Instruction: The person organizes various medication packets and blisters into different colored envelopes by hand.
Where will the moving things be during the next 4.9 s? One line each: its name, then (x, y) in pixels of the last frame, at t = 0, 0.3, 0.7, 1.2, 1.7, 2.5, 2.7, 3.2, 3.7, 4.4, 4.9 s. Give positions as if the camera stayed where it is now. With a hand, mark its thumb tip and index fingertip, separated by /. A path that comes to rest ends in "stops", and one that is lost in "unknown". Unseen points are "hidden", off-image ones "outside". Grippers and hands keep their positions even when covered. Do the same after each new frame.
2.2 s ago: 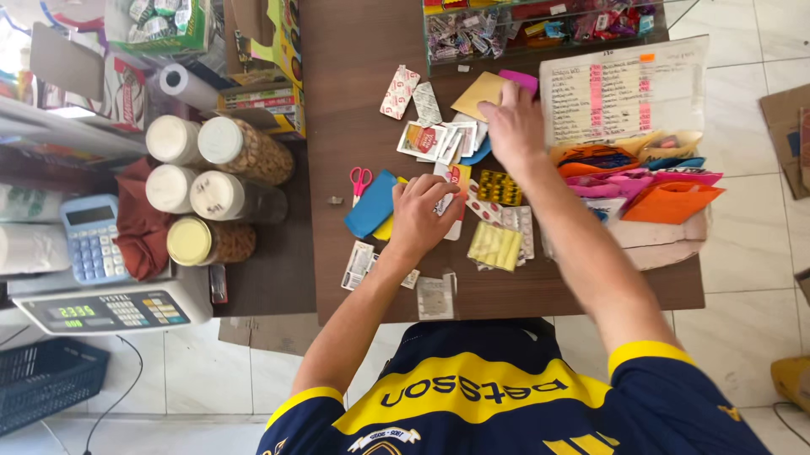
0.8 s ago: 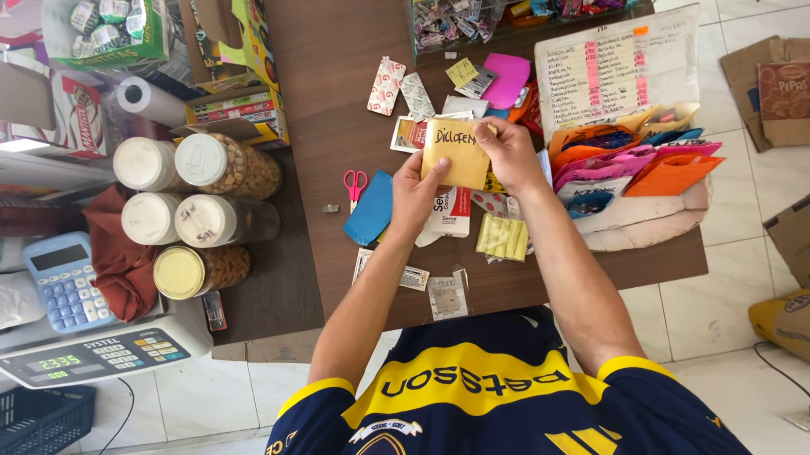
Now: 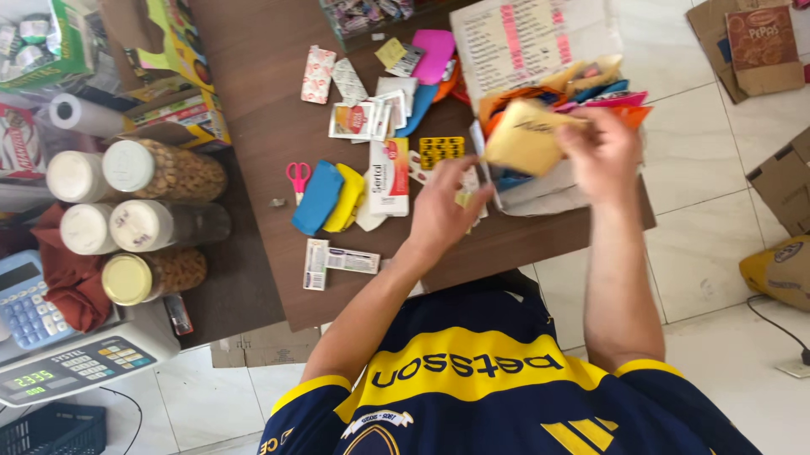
tan envelope labeled Diclofenac: (525, 139) (598, 118) (575, 134) (568, 149) (582, 145) stops
clear pack of pale yellow sticks: (470, 192) (470, 192) (470, 192) (470, 192) (470, 192) (470, 192) (470, 192) (470, 192) (470, 192) (440, 214) (472, 228)
orange envelope: (601, 136) (601, 136) (606, 135) (612, 133) (618, 132) (612, 132) (619, 130) (615, 134) (619, 128) stops
left hand: (489, 189)/(475, 158) (540, 198)/(553, 154) (541, 186)/(552, 158) (543, 176)/(552, 152) (537, 186)/(551, 148) (544, 188)/(556, 147) (545, 185)/(562, 144) (547, 184)/(557, 152) (514, 236)/(501, 224) (439, 268)/(433, 254) (428, 242)/(434, 230)
right hand: (556, 129)/(566, 116) (623, 115)/(634, 105) (585, 125)/(591, 116) (574, 132)/(581, 125) (611, 137)/(616, 100) (628, 122)/(631, 109) (616, 143)/(634, 108) (586, 148)/(602, 109) (537, 211)/(539, 195) (442, 233)/(434, 187) (454, 230)/(470, 201)

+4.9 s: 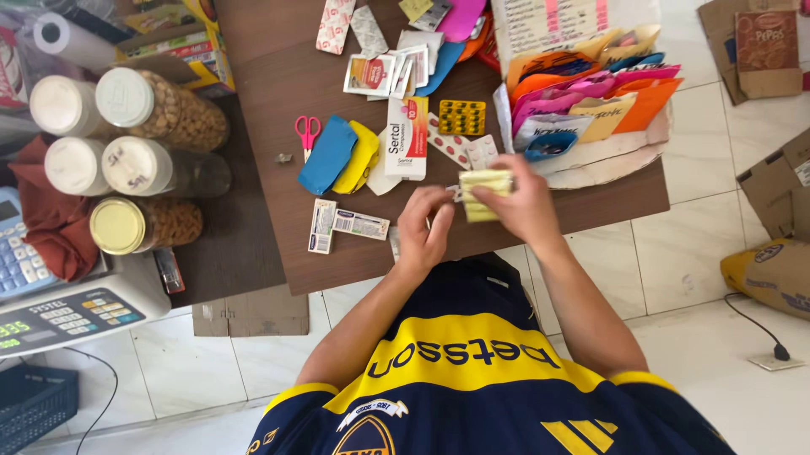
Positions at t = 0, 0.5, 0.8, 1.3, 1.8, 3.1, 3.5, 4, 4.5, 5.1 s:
clear pack of pale yellow sticks: (486, 195) (598, 168) (613, 158) (609, 160) (567, 137) (525, 137) (523, 134) (526, 123) (528, 124) (514, 110)
small blue envelope with pills: (551, 145) (551, 145) (551, 145) (551, 145) hidden (565, 163) stops
left hand: (447, 201)/(454, 190) (550, 172)/(520, 117) (554, 175)/(522, 121) (549, 170)/(519, 109) (545, 196)/(523, 145) (563, 178)/(558, 160) (551, 175)/(537, 150) (551, 179)/(534, 150) (550, 155)/(536, 146) (529, 147)/(517, 108)
right hand: (468, 196)/(487, 166) (618, 142)/(638, 130) (633, 131)/(650, 120) (626, 133)/(641, 122) (566, 119)/(560, 105) (514, 104)/(522, 103) (506, 108)/(516, 103) (522, 116)/(520, 98) (517, 95)/(513, 84) (531, 83)/(537, 89)

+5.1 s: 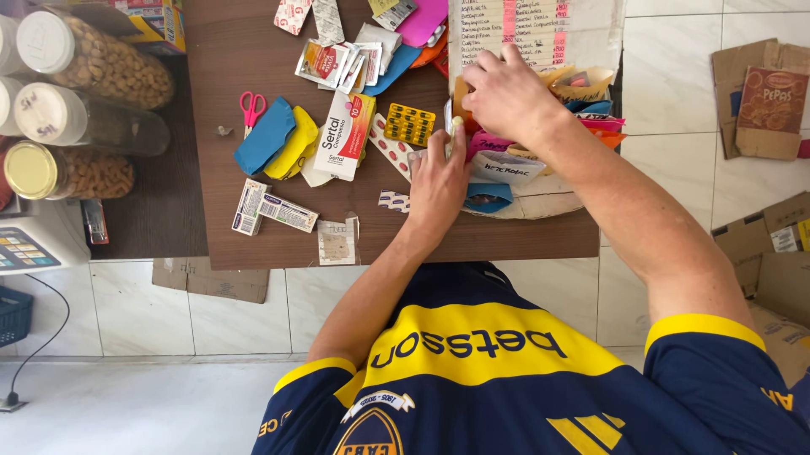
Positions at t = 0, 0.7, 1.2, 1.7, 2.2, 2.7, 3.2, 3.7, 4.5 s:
tan envelope labeled Diclofenac: (528, 154) (528, 154) (528, 154) (528, 154) (528, 154) (511, 145) stops
white envelope labeled Ketorolac: (508, 168) (508, 168) (508, 168) (496, 159) (497, 163) (496, 164) (492, 158) stops
small blue envelope with pills: (487, 197) (487, 197) (487, 197) (487, 197) (487, 197) (487, 197) (487, 197) (486, 173) (487, 177)
left hand: (468, 167)/(458, 126) (459, 154)/(465, 111) (465, 160)/(443, 113) (465, 171)/(444, 128) (473, 175)/(441, 124) (475, 173)/(439, 124) (470, 171)/(435, 128) (458, 191)/(456, 169) (463, 187)/(457, 174)
right hand: (478, 104)/(485, 111) (495, 96)/(492, 89) (517, 190)/(537, 178) (508, 169)/(527, 166) (529, 174)/(585, 150) (507, 177)/(535, 164) (510, 180)/(526, 180) (497, 183)/(503, 172) (505, 174)/(511, 170)

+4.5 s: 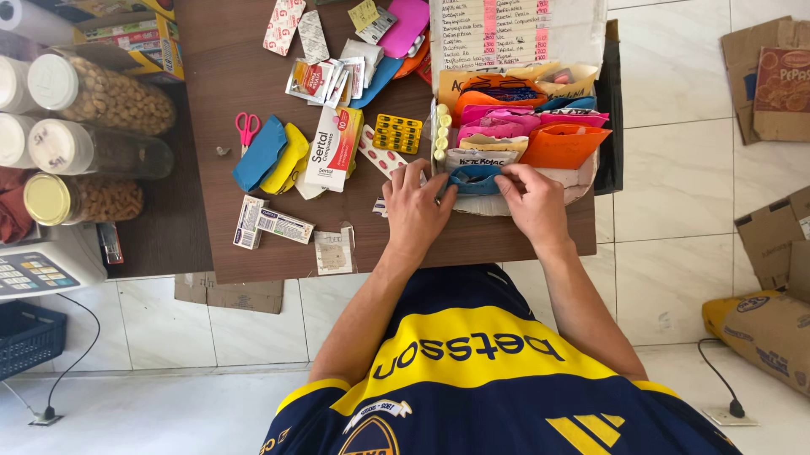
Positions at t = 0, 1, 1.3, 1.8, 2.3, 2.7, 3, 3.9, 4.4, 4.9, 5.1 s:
white and red medicine sachet: (310, 80) (310, 80) (310, 80) (322, 75) (347, 81) (360, 109) (395, 101) (451, 105) (451, 101) (452, 91) (454, 88)
left hand: (454, 190)/(446, 178) (390, 198)/(384, 189) (300, 113)/(298, 98) (322, 98)/(315, 80) (308, 104)/(303, 86) (338, 127)/(347, 104) (386, 132)/(386, 109) (455, 159)/(445, 125) stops
right hand: (494, 176)/(500, 171) (423, 168)/(428, 163) (335, 117)/(346, 102) (320, 90)/(338, 60) (348, 81)/(362, 58) (371, 104)/(376, 97) (392, 111)/(393, 75) (442, 107)/(448, 102) (447, 102)/(449, 106) (454, 84)/(446, 86) (461, 75)/(458, 71)

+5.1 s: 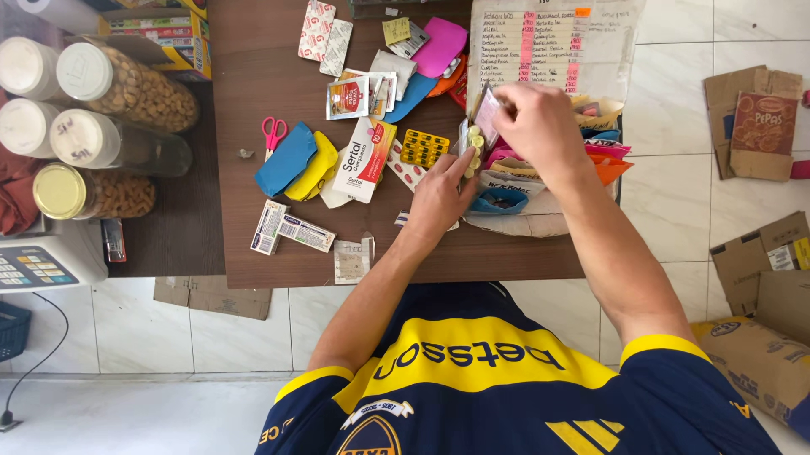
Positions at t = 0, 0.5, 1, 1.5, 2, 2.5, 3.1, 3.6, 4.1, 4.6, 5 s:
white and red medicine sachet: (489, 115) (490, 133) (487, 151) (488, 157) hidden hidden hidden hidden hidden hidden hidden
left hand: (474, 182)/(474, 148) (479, 179)/(480, 151) (492, 190)/(479, 153) (489, 187)/(474, 155) (485, 179)/(477, 154) (488, 179)/(476, 154) (488, 179)/(477, 154) (485, 183)/(475, 156) (387, 145)/(381, 127) (346, 116)/(344, 70) (334, 110)/(332, 99)
right hand: (498, 104)/(494, 100) (492, 109)/(489, 114) (481, 128)/(486, 134) (483, 141)/(496, 147) (479, 156)/(480, 149) (479, 142)/(481, 144) (487, 143)/(485, 145) (479, 149)/(482, 145) (411, 133)/(417, 126) (357, 108)/(361, 76) (354, 90)/(348, 83)

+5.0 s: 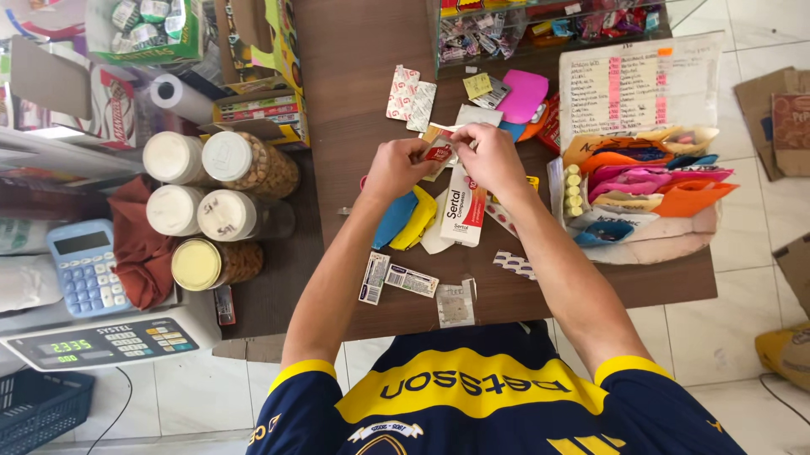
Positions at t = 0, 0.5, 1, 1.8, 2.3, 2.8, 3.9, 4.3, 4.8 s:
white and red medicine sachet: (439, 147) (551, 161) (643, 175) (615, 174) (598, 181) hidden hidden hidden hidden
left hand: (436, 166)/(433, 157) (547, 203)/(549, 191) (599, 215)/(598, 187) (592, 208)/(591, 188) (590, 207)/(590, 181) (586, 206)/(588, 180) (477, 179)/(479, 164) (434, 163)/(443, 122) (437, 165)/(442, 130)
right hand: (457, 146)/(450, 141) (548, 173)/(562, 156) (656, 187)/(669, 158) (611, 185)/(621, 160) (589, 183)/(599, 175) (588, 185)/(594, 175) (512, 170)/(507, 168) (443, 160)/(453, 135) (450, 157)/(457, 135)

